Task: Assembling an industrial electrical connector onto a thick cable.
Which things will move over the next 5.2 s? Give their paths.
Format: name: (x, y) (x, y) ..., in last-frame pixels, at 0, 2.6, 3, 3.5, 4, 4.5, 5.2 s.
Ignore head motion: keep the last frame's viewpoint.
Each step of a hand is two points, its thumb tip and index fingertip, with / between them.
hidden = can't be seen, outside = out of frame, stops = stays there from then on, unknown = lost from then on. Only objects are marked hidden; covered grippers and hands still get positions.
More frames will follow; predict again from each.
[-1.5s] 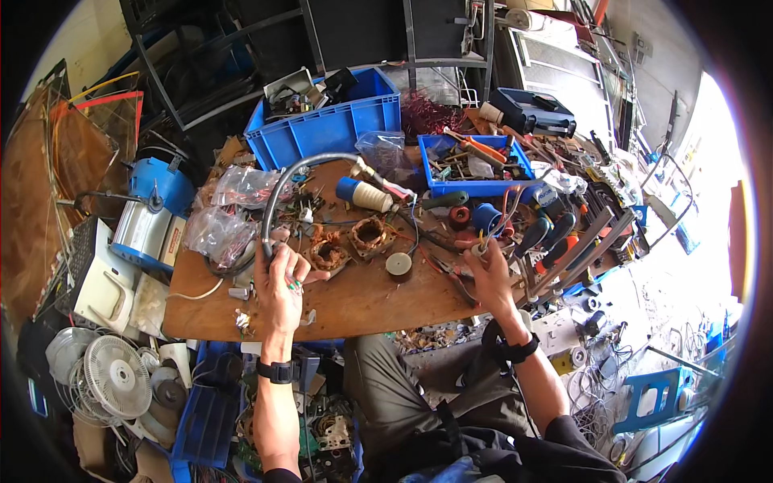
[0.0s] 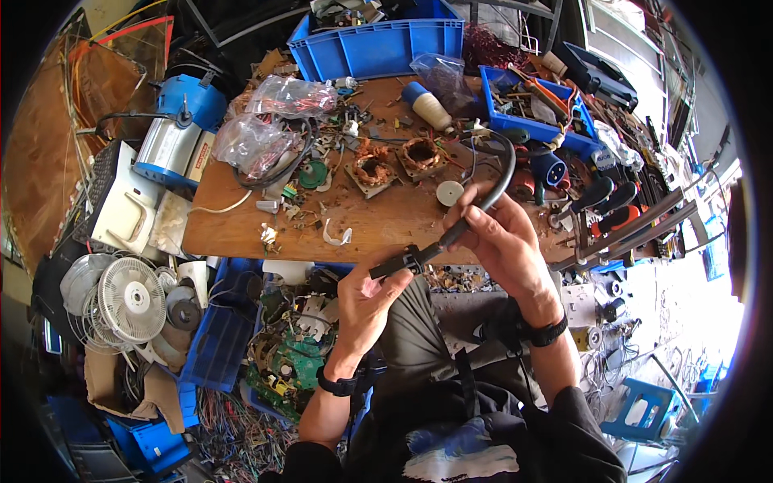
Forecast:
thick black cable with green-tipped wires: (499, 187) (452, 187) (385, 189) (379, 185) (379, 184) (375, 171) (358, 172)
small black connector housing: (399, 262) (421, 297) (382, 284) (379, 266) (380, 270) (373, 267) (355, 263)
left hand: (403, 271)/(402, 243) (424, 324)/(401, 293) (367, 276)/(396, 281) (363, 256)/(389, 260) (363, 264)/(381, 277) (362, 264)/(369, 271) (351, 260)/(353, 263)
right hand: (474, 210)/(460, 193) (429, 222)/(412, 220) (375, 234)/(368, 217) (533, 289)/(531, 277) (601, 301)/(600, 297) (605, 295)/(605, 288) (617, 263)/(620, 254)

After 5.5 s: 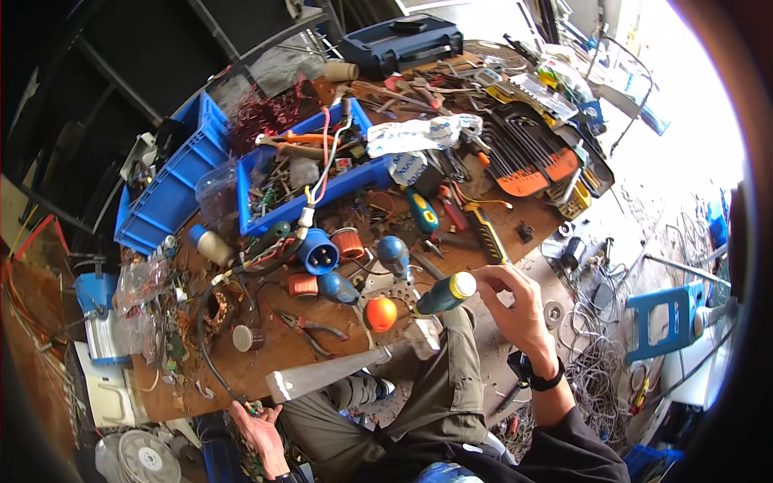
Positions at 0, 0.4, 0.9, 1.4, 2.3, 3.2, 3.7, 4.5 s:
thick black cable with green-tipped wires: (201, 338) (207, 346) (211, 342) (215, 336) (219, 334) (218, 329) (217, 331) (215, 337)
green-handled screwdriver: (266, 240) (266, 240) (266, 240) (266, 240) (266, 240) (258, 216) (263, 284) (296, 397)
small black connector housing: (243, 402) (251, 405) (255, 402) (259, 397) (262, 392) (263, 387) (260, 386) (260, 395)
left hand: (231, 404)/(241, 402) (236, 404)/(240, 395) (241, 402)/(254, 403) (247, 398)/(256, 395) (255, 393)/(260, 389) (258, 390)/(262, 386) (257, 389)/(262, 386) (256, 401)/(265, 391)
right hand: (480, 287)/(477, 273) (501, 279)/(496, 264) (512, 294)/(512, 282) (401, 388)/(396, 377) (330, 359)/(323, 342) (261, 216)/(271, 194) (279, 287)/(276, 264) (299, 406)/(296, 387)

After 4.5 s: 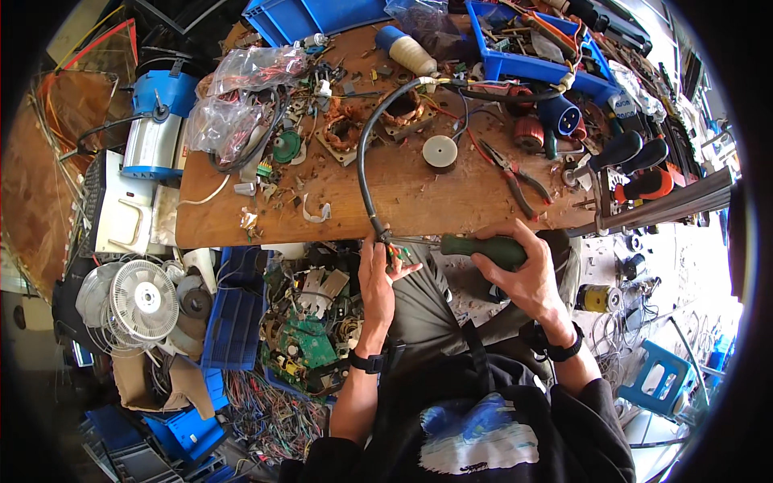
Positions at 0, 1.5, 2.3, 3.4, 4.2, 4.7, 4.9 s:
thick black cable with green-tipped wires: (361, 147) (367, 148) (368, 144) (382, 147) (379, 141) stops
green-handled screwdriver: (473, 248) (465, 224) (455, 217) (455, 211) (457, 215) (452, 221) (449, 217)
small black connector housing: (385, 238) (390, 233) (389, 232) (401, 233) stops
left hand: (379, 244)/(390, 236) (379, 237)/(393, 221) (379, 235)/(393, 220) (390, 235)/(405, 220) (387, 231)/(402, 218) (383, 230)/(403, 230) (387, 231)/(405, 224)
right hand: (476, 259)/(483, 234) (469, 237)/(473, 215) (456, 209)/(477, 197) (471, 199)/(479, 172) (466, 224)/(472, 186) (464, 240)/(462, 201) (465, 239)/(462, 199)

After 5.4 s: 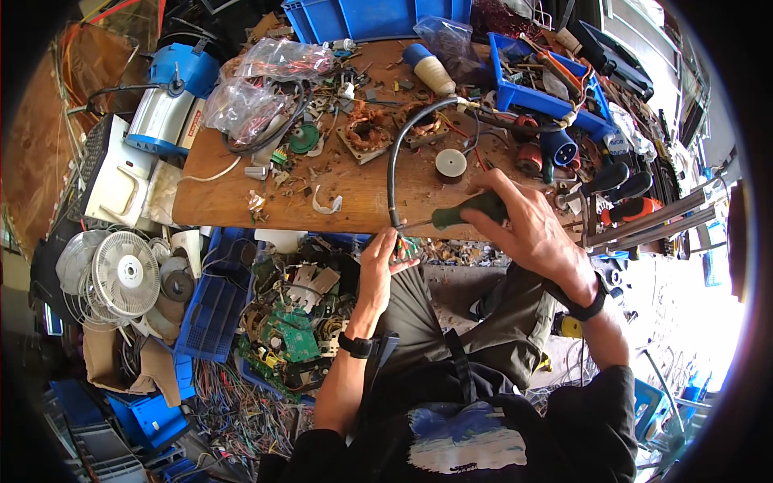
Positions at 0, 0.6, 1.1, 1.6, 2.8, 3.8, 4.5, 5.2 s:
right hand: (474, 225)/(476, 191) (468, 234)/(472, 190) (476, 227)/(478, 191) (474, 221)/(476, 186) (479, 221)/(481, 180) stops

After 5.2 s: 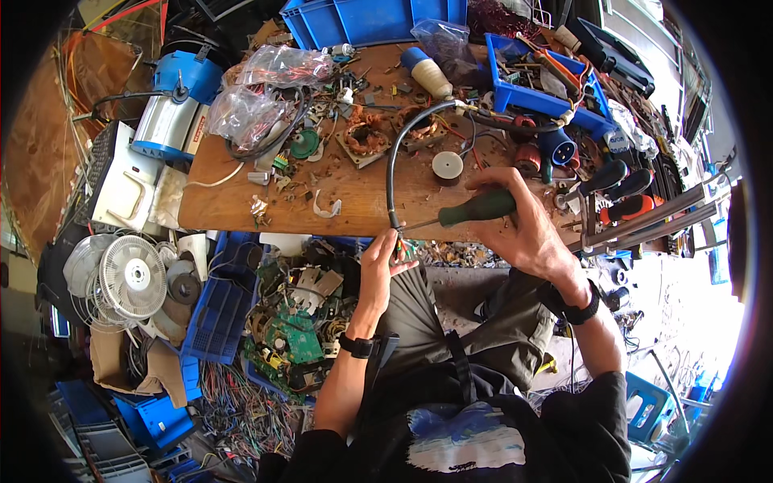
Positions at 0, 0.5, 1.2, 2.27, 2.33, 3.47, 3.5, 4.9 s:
thick black cable with green-tipped wires: (394, 149) (394, 148) (394, 148) (408, 157) (409, 158) (407, 159) (407, 159) (417, 161)
green-handled screwdriver: (467, 211) (470, 212) (474, 213) (457, 249) (459, 250) (463, 273) (462, 273) (474, 271)
small black connector housing: (399, 232) (399, 231) (400, 231) (418, 247) (420, 248) (423, 251) (423, 251) (436, 250)
left hand: (391, 231)/(404, 226) (389, 231)/(404, 228) (391, 231)/(405, 227) (408, 248)/(417, 234) (409, 249)/(417, 234) (408, 250)/(418, 240) (408, 250)/(418, 241) (428, 261)/(432, 245)
right hand: (475, 225)/(480, 178) (475, 223)/(480, 180) (481, 224)/(488, 183) (428, 246)/(433, 242) (429, 247)/(433, 243) (429, 277)/(438, 257) (427, 276)/(437, 256) (447, 266)/(449, 252)

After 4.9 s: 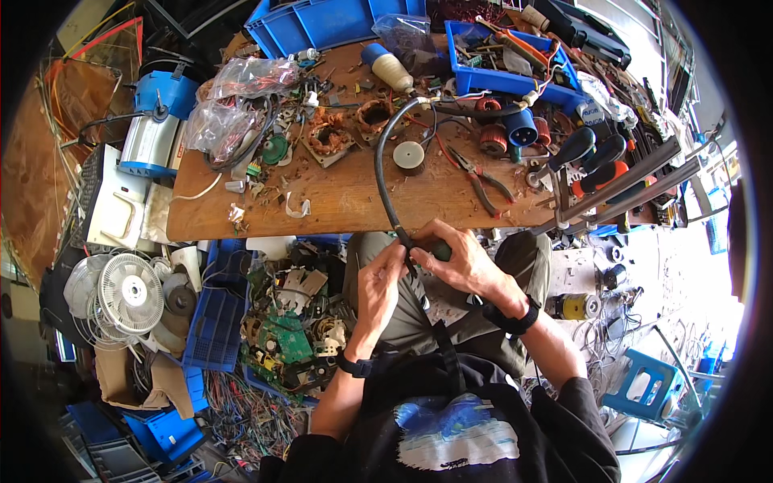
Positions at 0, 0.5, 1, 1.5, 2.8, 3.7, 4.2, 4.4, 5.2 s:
thick black cable with green-tipped wires: (379, 155) (379, 155) (373, 154) (369, 149) (379, 153) (385, 153) (376, 149) (381, 152) (434, 206)
green-handled screwdriver: (444, 257) (452, 255) (472, 275) (486, 285) (455, 275) (460, 280) (452, 276) (479, 255) (476, 279)
small black connector housing: (406, 240) (419, 248) (439, 249) (459, 255) hidden hidden hidden hidden hidden
left hand: (400, 251)/(404, 236) (418, 266)/(407, 229) (415, 267)/(394, 224) (430, 277)/(381, 219) (406, 255)/(416, 238) (414, 262)/(422, 249) (369, 198)/(381, 214) (368, 217)/(377, 238) (425, 239)/(430, 209)
right hand: (416, 254)/(418, 241) (423, 240)/(424, 249) (453, 231)/(444, 241) (461, 251)/(455, 250) (420, 272)/(427, 260) (433, 269)/(425, 273) (423, 273)/(419, 264) (451, 211)/(435, 209) (447, 270)/(429, 272)

